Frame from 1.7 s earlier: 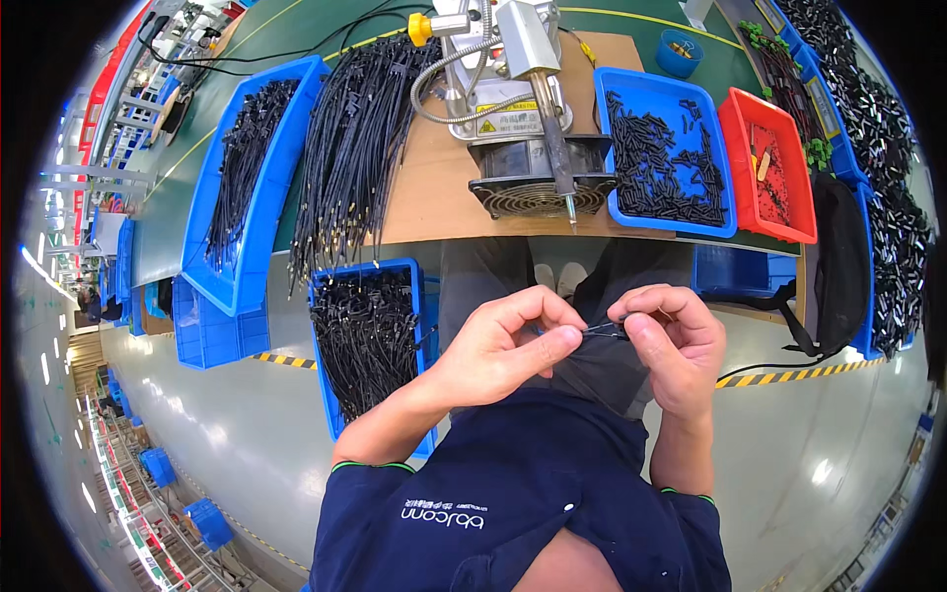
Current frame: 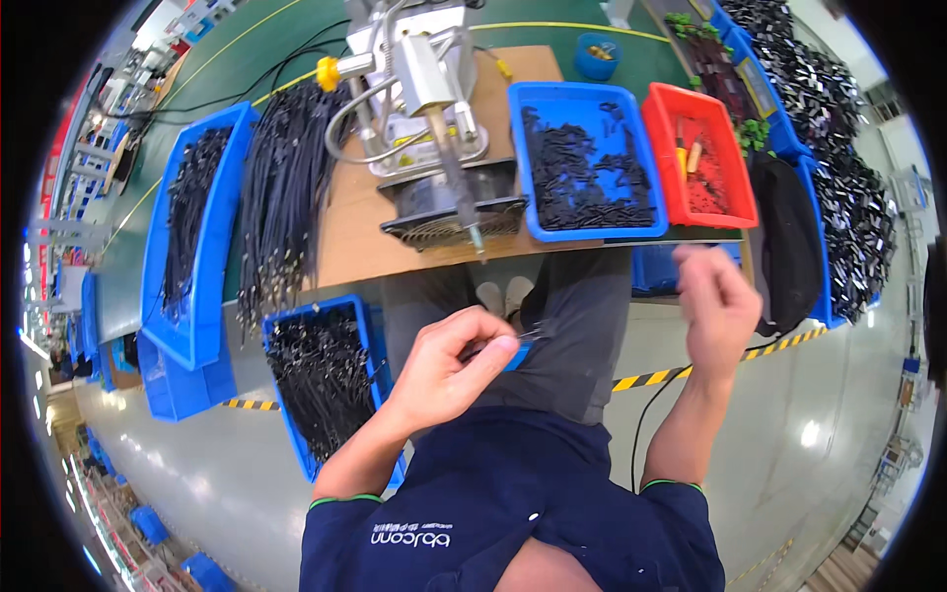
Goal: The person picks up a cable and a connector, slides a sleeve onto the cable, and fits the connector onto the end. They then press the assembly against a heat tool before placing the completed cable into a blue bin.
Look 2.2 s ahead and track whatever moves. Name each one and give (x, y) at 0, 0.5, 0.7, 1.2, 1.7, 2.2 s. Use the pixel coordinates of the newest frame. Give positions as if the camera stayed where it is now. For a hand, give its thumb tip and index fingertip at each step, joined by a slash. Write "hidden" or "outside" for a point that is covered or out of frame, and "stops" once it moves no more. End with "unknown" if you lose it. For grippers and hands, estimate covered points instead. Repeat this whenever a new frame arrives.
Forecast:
short black cable: (500, 343) (520, 322) (515, 325) (509, 330) (488, 317) (482, 303)
small silver connector: hidden (558, 321) (557, 319) (549, 322) (526, 305) (518, 294)
left hand: (504, 345)/(500, 349) (525, 337)/(518, 314) (522, 336)/(513, 320) (520, 337)/(511, 329) (493, 322)/(490, 315) (492, 313)/(478, 300)
right hand: (696, 261)/(695, 241) (551, 336)/(553, 318) (550, 334)/(551, 316) (541, 336)/(543, 316) (568, 322)/(567, 309) (523, 313)/(526, 306)

